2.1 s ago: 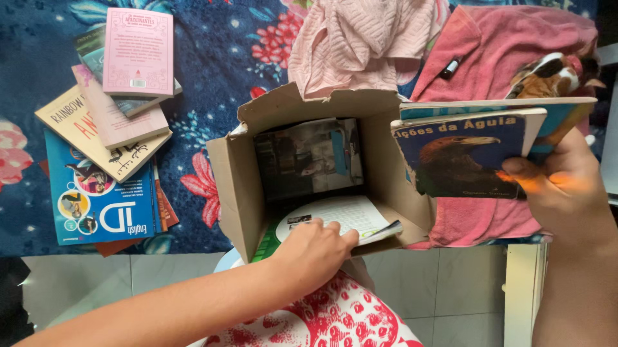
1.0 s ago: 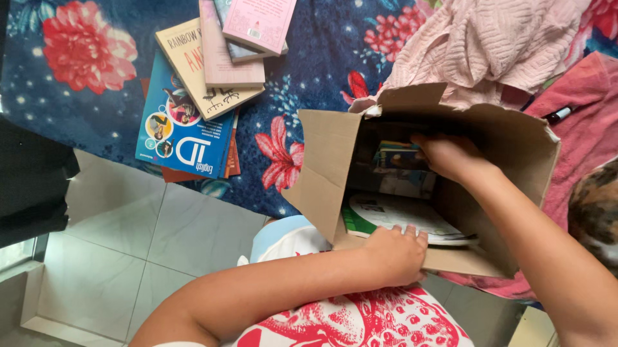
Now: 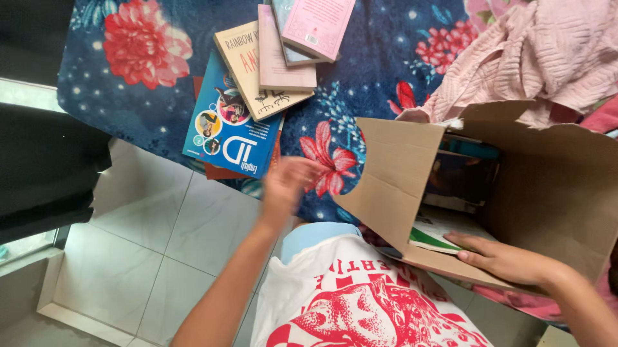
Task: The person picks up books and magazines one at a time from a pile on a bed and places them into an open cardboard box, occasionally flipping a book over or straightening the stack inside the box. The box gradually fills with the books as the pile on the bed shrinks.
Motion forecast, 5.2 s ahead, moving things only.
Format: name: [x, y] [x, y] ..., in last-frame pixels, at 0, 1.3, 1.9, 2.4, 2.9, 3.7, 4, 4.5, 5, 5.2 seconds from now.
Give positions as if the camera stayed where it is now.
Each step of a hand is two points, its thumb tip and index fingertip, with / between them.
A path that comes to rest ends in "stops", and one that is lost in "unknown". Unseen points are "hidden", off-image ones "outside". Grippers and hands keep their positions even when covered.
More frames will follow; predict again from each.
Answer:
blue English ID textbook: [235, 120] [202, 147] [306, 176] outside [485, 237] [445, 235] [442, 233] [446, 236] [482, 243] [489, 243]
green and white book: [449, 234] [503, 259] [485, 246] [475, 239] [471, 259] [447, 257] [437, 255] [446, 253] [455, 250] [455, 250]
open cardboard box: [488, 193] [488, 193] [488, 193] [458, 201] [452, 192] [453, 203] [459, 203] [484, 203] stops
left hand: [305, 172]/[313, 171] [194, 170]/[202, 165] [281, 251]/[318, 164] [476, 310]/[463, 256] [435, 279]/[443, 265] [453, 314]/[448, 279] [459, 311]/[462, 267] [340, 208]/[352, 201] [231, 154]/[231, 154] [229, 149]/[233, 156]
right hand: [460, 253]/[447, 236] [354, 199]/[350, 153] [388, 215]/[369, 170] outside [552, 258]/[520, 225] [507, 270]/[471, 245] [482, 266]/[458, 232] [466, 267]/[456, 237] [478, 256]/[480, 233] [481, 252]/[486, 231]

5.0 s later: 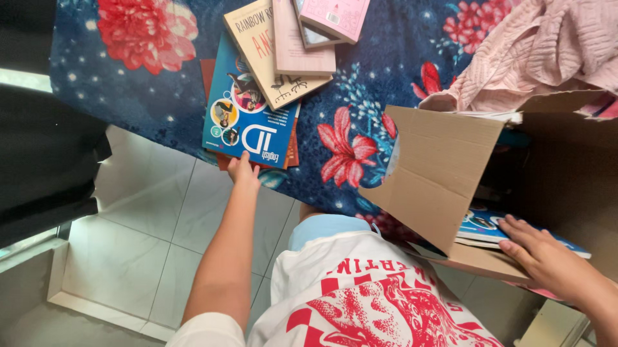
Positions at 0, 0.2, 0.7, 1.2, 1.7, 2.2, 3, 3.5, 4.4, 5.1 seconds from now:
blue English ID textbook with orange book: [251, 108] [252, 106] [251, 112] [211, 192] [266, 177] outside outside [539, 234] [535, 233] [513, 229]
open cardboard box: [512, 188] [511, 189] [522, 182] [522, 182] [522, 182] [522, 182] [477, 173] [482, 191] [489, 202] [484, 209]
left hand: [243, 143]/[242, 143] [241, 137]/[245, 145] [237, 144]/[237, 138] [201, 214]/[195, 203] [346, 242]/[284, 145] [524, 108]/[509, 82] [492, 283]/[469, 233] [466, 274]/[479, 248] [477, 277]/[495, 265] [465, 304]/[469, 268]
right hand: [503, 244]/[503, 220] [505, 240]/[509, 217] [528, 220]/[533, 191] [317, 272]/[298, 222] [434, 207]/[453, 195] outside outside outside/[593, 231] [557, 268]/[526, 233] [520, 261]/[496, 228]

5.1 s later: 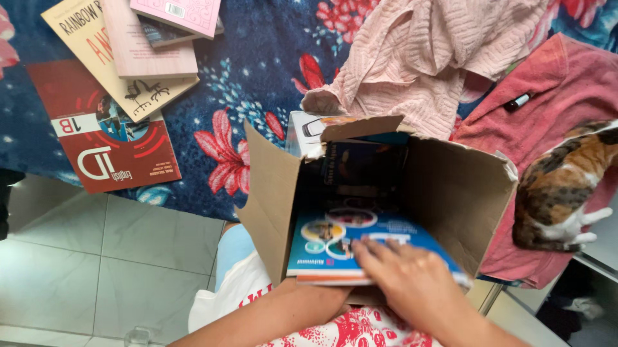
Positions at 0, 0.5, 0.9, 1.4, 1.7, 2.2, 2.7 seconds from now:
blue English ID textbook with orange book: [367, 246] [366, 241] [366, 240] [365, 237] [343, 229] [362, 229] [368, 227]
open cardboard box: [377, 207] [372, 208] [373, 205] [366, 185] [364, 183] [364, 181] [373, 177]
left hand: [346, 313]/[355, 274] [341, 324]/[350, 289] [334, 304]/[329, 291] [320, 261]/[318, 243] [301, 245]/[305, 231] [356, 251]/[344, 223] [359, 240]/[350, 222]
right hand: [383, 272]/[362, 240] [383, 264]/[369, 239] [355, 274]/[360, 228] [346, 259]/[357, 231] [331, 255]/[342, 221] [358, 254]/[361, 219] [365, 249]/[368, 213]

